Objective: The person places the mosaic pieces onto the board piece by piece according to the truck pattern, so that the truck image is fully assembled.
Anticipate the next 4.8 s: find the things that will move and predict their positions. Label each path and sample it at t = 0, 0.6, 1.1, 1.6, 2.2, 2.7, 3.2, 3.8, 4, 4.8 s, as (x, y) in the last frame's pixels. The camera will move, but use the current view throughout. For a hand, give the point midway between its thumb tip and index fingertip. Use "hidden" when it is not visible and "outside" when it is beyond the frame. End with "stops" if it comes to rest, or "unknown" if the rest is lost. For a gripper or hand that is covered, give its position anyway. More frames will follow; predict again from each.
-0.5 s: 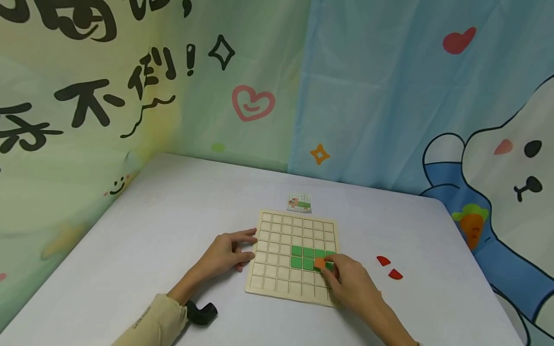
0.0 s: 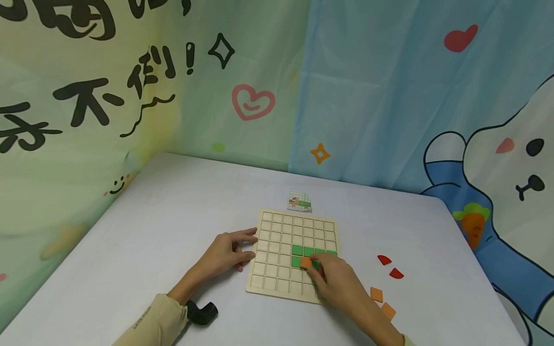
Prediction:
orange square tile: (306, 262) (292, 261) (287, 260) stops
right hand: (313, 261) (300, 261) (296, 258) (293, 258) (302, 257) (333, 268) (358, 284) (365, 296) (367, 300) (373, 305)

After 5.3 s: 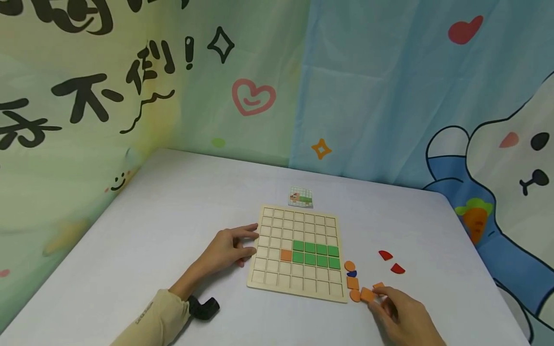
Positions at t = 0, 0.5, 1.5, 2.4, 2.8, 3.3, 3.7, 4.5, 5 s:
orange square tile: (367, 295) (347, 290) (312, 277) (287, 258) (280, 255) (275, 253) stops
right hand: (373, 295) (354, 289) (319, 277) (297, 259) (288, 255) (284, 253) (284, 252) (301, 256) (334, 268)

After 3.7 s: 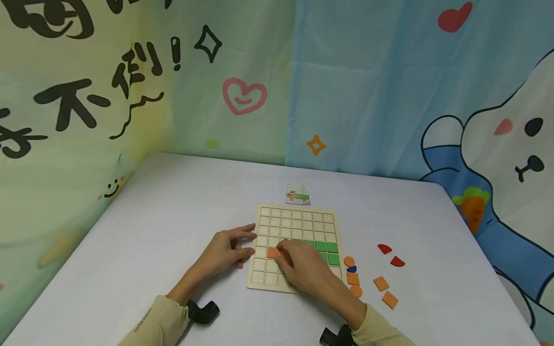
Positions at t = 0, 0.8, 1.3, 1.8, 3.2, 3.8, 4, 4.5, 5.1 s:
orange square tile: (381, 284) (381, 284) hidden hidden (368, 285) (369, 284) (369, 284) (369, 280) (347, 273)
right hand: (282, 251) (299, 255) (333, 265) (366, 273) (374, 285) (376, 285) (376, 283) (376, 280) (354, 274)

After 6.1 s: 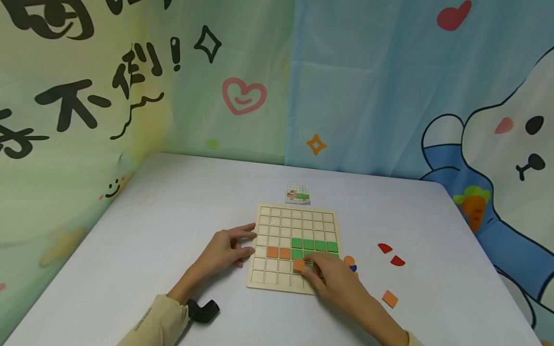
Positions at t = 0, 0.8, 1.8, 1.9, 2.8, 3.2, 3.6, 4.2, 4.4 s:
orange square tile: (299, 265) (271, 254) (260, 251) stops
right hand: (308, 264) (281, 253) (272, 249) (272, 249) (345, 270) (378, 287) (392, 296) (399, 302) (399, 302)

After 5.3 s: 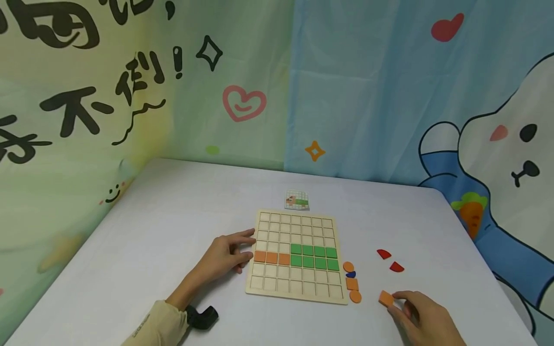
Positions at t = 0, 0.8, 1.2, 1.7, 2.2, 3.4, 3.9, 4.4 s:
orange square tile: (386, 299) (356, 282) (342, 275) (327, 269) (310, 260) (292, 249) (287, 247) (285, 247)
right hand: (392, 300) (363, 281) (349, 275) (333, 269) (318, 260) (300, 248) (296, 246) (293, 246)

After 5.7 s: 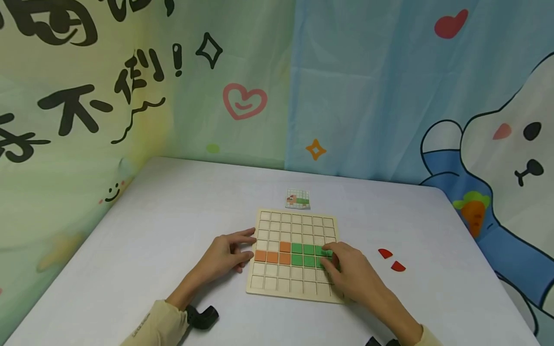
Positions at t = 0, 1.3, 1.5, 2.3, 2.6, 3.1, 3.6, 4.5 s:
orange square tile: hidden (353, 283) (353, 284) (355, 284) (357, 282) (341, 272) (320, 260) (295, 242)
right hand: (326, 254) (363, 284) (362, 284) (362, 285) (362, 282) (348, 272) (329, 260) (303, 241)

